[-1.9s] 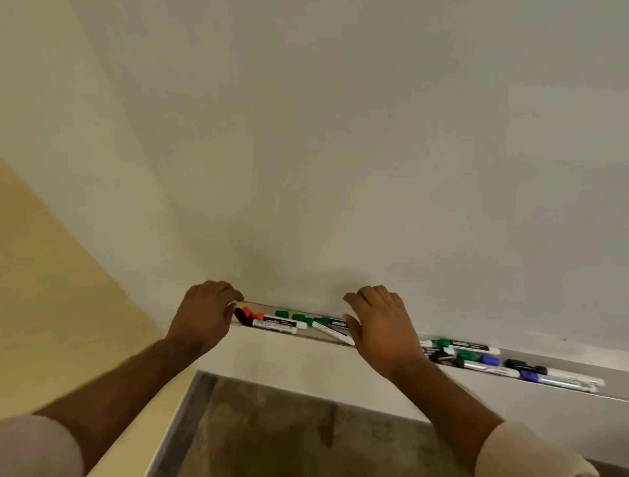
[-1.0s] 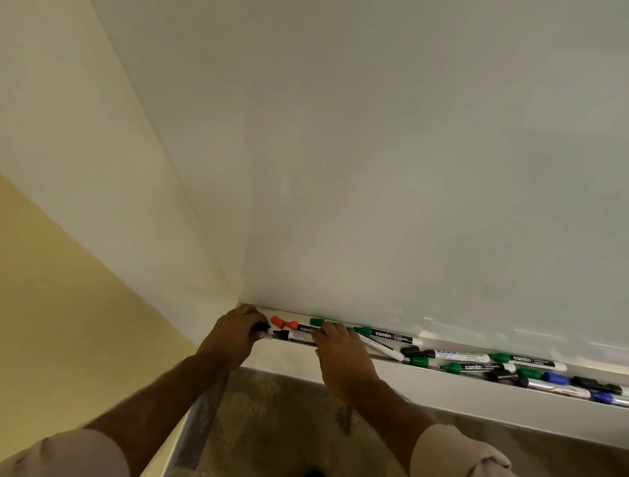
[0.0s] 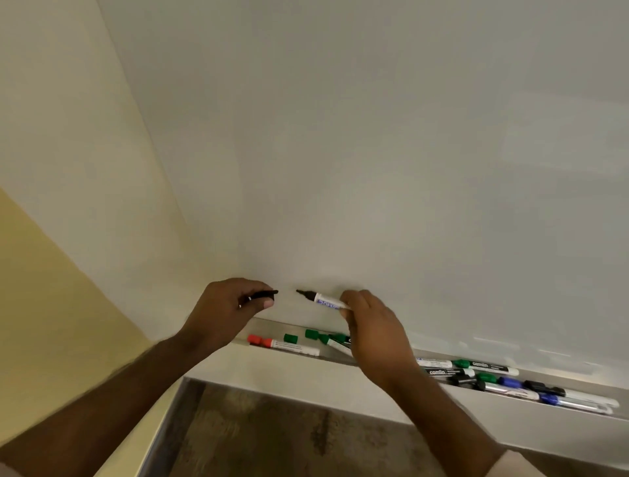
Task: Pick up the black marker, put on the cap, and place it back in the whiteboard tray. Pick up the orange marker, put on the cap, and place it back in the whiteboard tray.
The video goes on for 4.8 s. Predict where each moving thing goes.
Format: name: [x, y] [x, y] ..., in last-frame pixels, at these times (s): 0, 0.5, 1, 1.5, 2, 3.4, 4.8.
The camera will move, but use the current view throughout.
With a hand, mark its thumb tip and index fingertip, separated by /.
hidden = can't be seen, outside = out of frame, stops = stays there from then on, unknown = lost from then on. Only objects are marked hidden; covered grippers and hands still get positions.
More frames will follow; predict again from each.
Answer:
black marker with white and blue barrel: [326, 301] [452, 271] [518, 289] [479, 284] [348, 298] [291, 346] [291, 346]
black marker cap: [260, 295] [358, 256] [456, 277] [430, 271] [304, 286] [257, 337] [257, 337]
orange marker: [291, 347] [291, 347] [291, 347] [291, 347] [291, 347] [288, 348] [461, 224]
orange marker cap: [255, 339] [255, 339] [255, 339] [255, 339] [255, 339] [254, 340] [337, 216]
left hand: [270, 299]/[277, 289] [353, 262]/[378, 246] [434, 278]/[476, 272] [413, 269]/[449, 267] [294, 289]/[307, 278] [255, 343]/[258, 336] [341, 224]/[356, 207]
right hand: [346, 309]/[341, 300] [496, 277]/[470, 264] [564, 291]/[525, 283] [502, 283]/[480, 291] [373, 310]/[365, 296] [300, 355]/[298, 340] [501, 240]/[484, 218]

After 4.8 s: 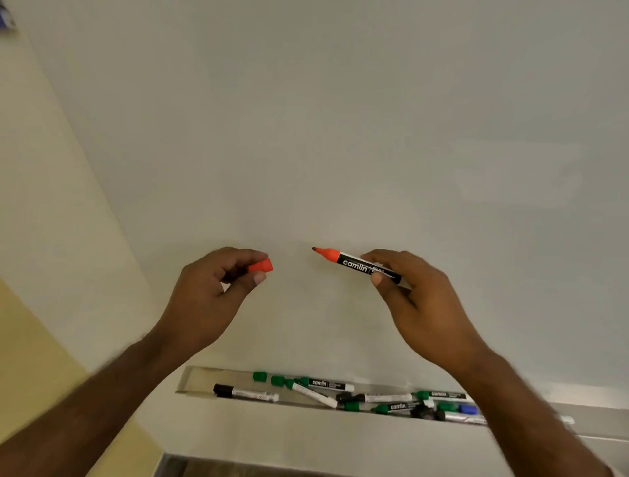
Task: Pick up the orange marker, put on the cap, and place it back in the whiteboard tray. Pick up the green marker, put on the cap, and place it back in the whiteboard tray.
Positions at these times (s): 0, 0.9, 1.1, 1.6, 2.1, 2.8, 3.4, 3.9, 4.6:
orange marker: [358, 264] [445, 258] [437, 260] [323, 301] [252, 365] [238, 377] [257, 384] stops
orange marker cap: [260, 266] [371, 255] [371, 257] [280, 293] [227, 361] [223, 376] hidden hidden [226, 381]
green marker: [313, 393] [313, 393] [313, 393] [313, 393] [313, 393] [313, 393] [300, 390] [310, 384] [364, 296]
green marker cap: [259, 377] [259, 377] [259, 377] [259, 377] [259, 377] [259, 377] [260, 379] [255, 379] [292, 294]
left hand: [261, 272]/[269, 258] [344, 258]/[366, 250] [343, 259]/[363, 252] [272, 299]/[285, 290] [223, 366]/[233, 358] [217, 380]/[224, 374] [267, 375]/[259, 381] [262, 374]/[259, 376] [295, 304]/[297, 280]
right hand: [380, 272]/[365, 257] [427, 260]/[401, 253] [418, 258]/[395, 258] [334, 311]/[322, 293] [275, 369]/[269, 365] [271, 400]/[265, 387] [310, 395]/[309, 386] [322, 390]/[320, 381] [390, 301]/[376, 285]

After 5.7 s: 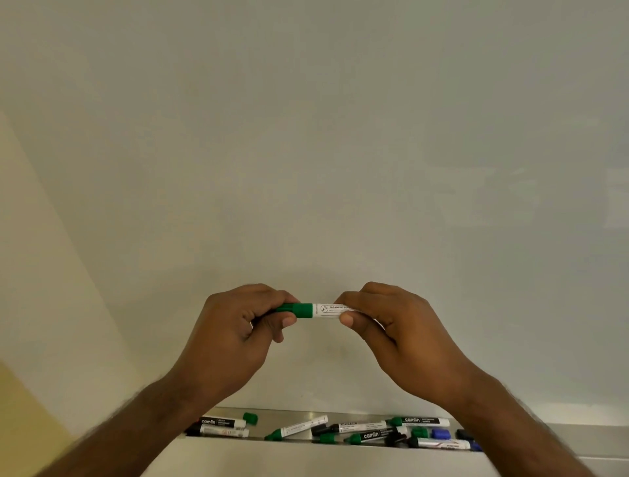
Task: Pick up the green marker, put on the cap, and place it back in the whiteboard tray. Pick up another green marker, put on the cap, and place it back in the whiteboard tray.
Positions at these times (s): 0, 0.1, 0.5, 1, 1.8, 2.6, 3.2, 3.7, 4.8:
green marker: [332, 310] [328, 312] [299, 347] [298, 406] [285, 427] stops
green marker cap: [294, 310] [290, 311] [261, 344] [276, 409] [256, 425] stops
green marker: [300, 427] [300, 427] [300, 427] [300, 427] [283, 431] [316, 379] [386, 293] [395, 301] [298, 381]
green marker cap: [250, 418] [250, 418] [250, 418] [250, 418] [222, 403] [245, 378] [321, 293] [345, 297] [270, 380]
left hand: [289, 314]/[306, 307] [283, 314]/[299, 308] [256, 350]/[266, 340] [255, 409]/[241, 406] [232, 404]/[220, 399] [239, 372]/[241, 370] [318, 298]/[321, 285] [343, 303]/[358, 290] [264, 385]/[270, 371]
right hand: [346, 306]/[329, 304] [337, 309]/[322, 304] [314, 354]/[304, 342] [320, 427]/[311, 409] [294, 429]/[286, 417] [319, 383]/[313, 372] [403, 299]/[385, 287] [391, 307]/[381, 294] [315, 389]/[306, 381]

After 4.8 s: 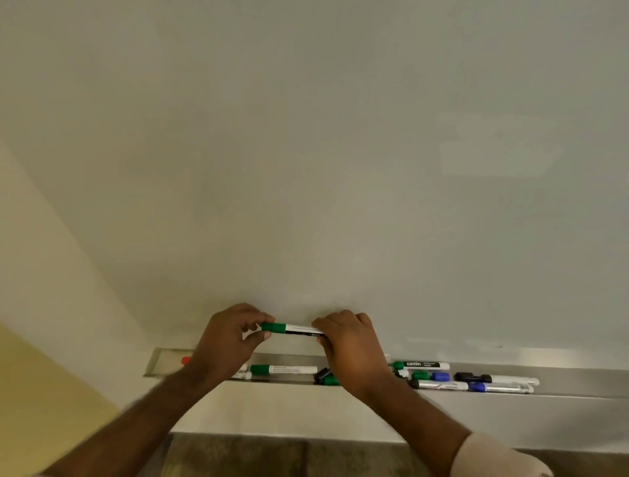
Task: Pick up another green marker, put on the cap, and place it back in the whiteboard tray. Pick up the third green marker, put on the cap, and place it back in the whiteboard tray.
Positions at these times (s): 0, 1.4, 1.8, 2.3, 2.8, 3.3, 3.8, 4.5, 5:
green marker: [306, 330] hidden [296, 365] stops
green marker cap: [274, 328] [260, 361] stops
green marker: [376, 377] [376, 377] [373, 379] [384, 357] [433, 306] [476, 217] [465, 237] [493, 268] [401, 309]
green marker cap: [331, 380] [331, 380] [337, 380] [332, 379] [333, 313] [380, 220] [430, 235] [475, 268] [377, 308]
left hand: [268, 333]/[275, 320] [312, 373]/[313, 369] [344, 382]/[339, 371] [339, 382]/[337, 375] [337, 320]/[343, 309] [380, 227]/[390, 204] [438, 240]/[443, 217] [471, 273]/[483, 258] [369, 312]/[379, 298]
right hand: [322, 338]/[312, 329] [379, 368]/[371, 366] [379, 375]/[369, 364] [388, 359]/[377, 350] [433, 309]/[427, 297] [510, 226]/[484, 203] [503, 247]/[473, 219] [535, 273]/[505, 267] [437, 316]/[430, 309]

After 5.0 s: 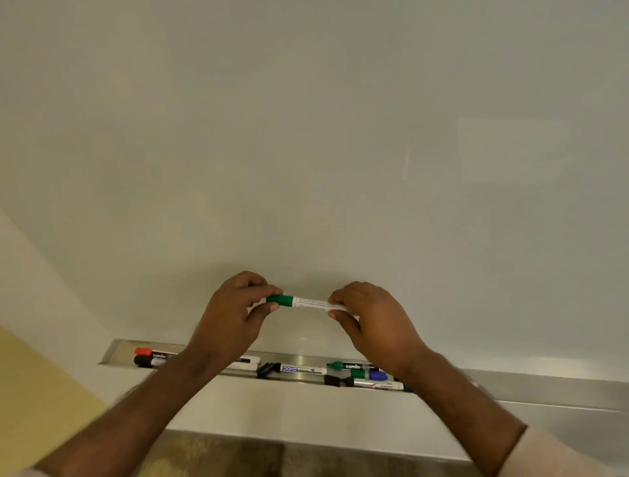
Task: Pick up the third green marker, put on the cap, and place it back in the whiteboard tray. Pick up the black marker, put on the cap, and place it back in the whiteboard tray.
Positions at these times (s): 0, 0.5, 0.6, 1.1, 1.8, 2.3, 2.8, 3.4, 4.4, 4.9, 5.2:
green marker: [316, 304] [304, 352] [303, 357] [295, 374] stops
green marker cap: [280, 300] [277, 347] [276, 353] [264, 370] stops
black marker with white and blue barrel: [300, 370] [300, 370] [300, 370] [297, 371] [287, 374] [286, 344] [341, 247] [368, 220] [337, 251] [297, 318] [285, 347]
black marker cap: [265, 370] [265, 370] [264, 368] [262, 366] [232, 353] [218, 332] [261, 256] [304, 211] [307, 244] [269, 313] [262, 342]
left hand: [274, 304]/[283, 291] [263, 366]/[260, 356] [267, 371]/[262, 363] [263, 365]/[260, 365] [234, 355]/[239, 348] [224, 333]/[232, 322] [263, 259]/[271, 248] [299, 223]/[312, 207] [306, 258]/[321, 250] [270, 327]/[279, 318] [259, 357]/[268, 349]
right hand: [334, 309]/[330, 302] [314, 382]/[311, 361] [311, 387]/[310, 366] [302, 380]/[304, 366] [298, 366]/[291, 362] [306, 350]/[289, 338] [365, 254]/[348, 238] [385, 230]/[367, 222] [349, 257]/[337, 256] [314, 325]/[304, 316] [300, 354]/[295, 348]

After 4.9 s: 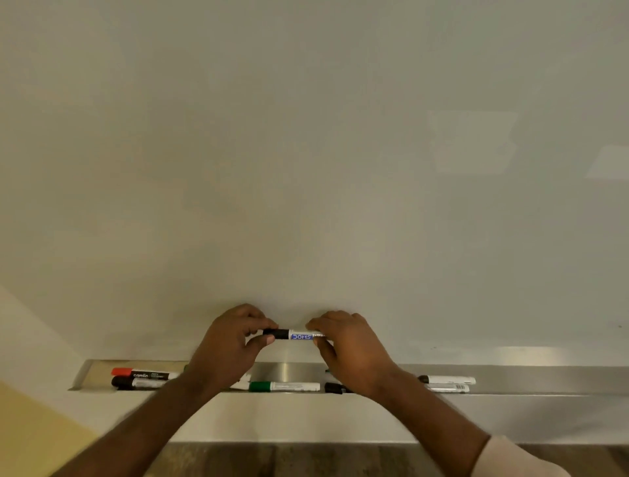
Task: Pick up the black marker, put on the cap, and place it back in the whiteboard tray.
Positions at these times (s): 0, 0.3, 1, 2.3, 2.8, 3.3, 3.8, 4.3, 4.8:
black marker with white and blue barrel: [305, 335] [287, 362] [291, 373] hidden [356, 403] stops
black marker cap: [276, 334] [262, 359] [262, 370] [290, 393] [290, 393] [290, 393] [290, 393] [290, 393] hidden
black marker with silver barrel: [380, 388] [380, 388] [380, 388] [371, 388] [402, 341] [519, 236] [538, 257] [542, 276] [477, 316]
black marker cap: [334, 388] hidden hidden [318, 381] [334, 337] [421, 245] [521, 259] [505, 279] [445, 315]
left hand: [269, 340]/[278, 330] [255, 370]/[264, 360] [257, 379]/[262, 372] [318, 383]/[318, 379] [322, 333]/[332, 320] [384, 245]/[387, 227] [444, 260]/[452, 233] [438, 272]/[474, 265] [416, 321]/[417, 301]
right hand: [317, 336]/[305, 327] [300, 364]/[293, 358] [326, 374]/[317, 364] [383, 385]/[368, 374] [421, 344]/[406, 331] [555, 246]/[515, 222] [550, 267]/[508, 240] [538, 273]/[509, 271] [483, 317]/[469, 304]

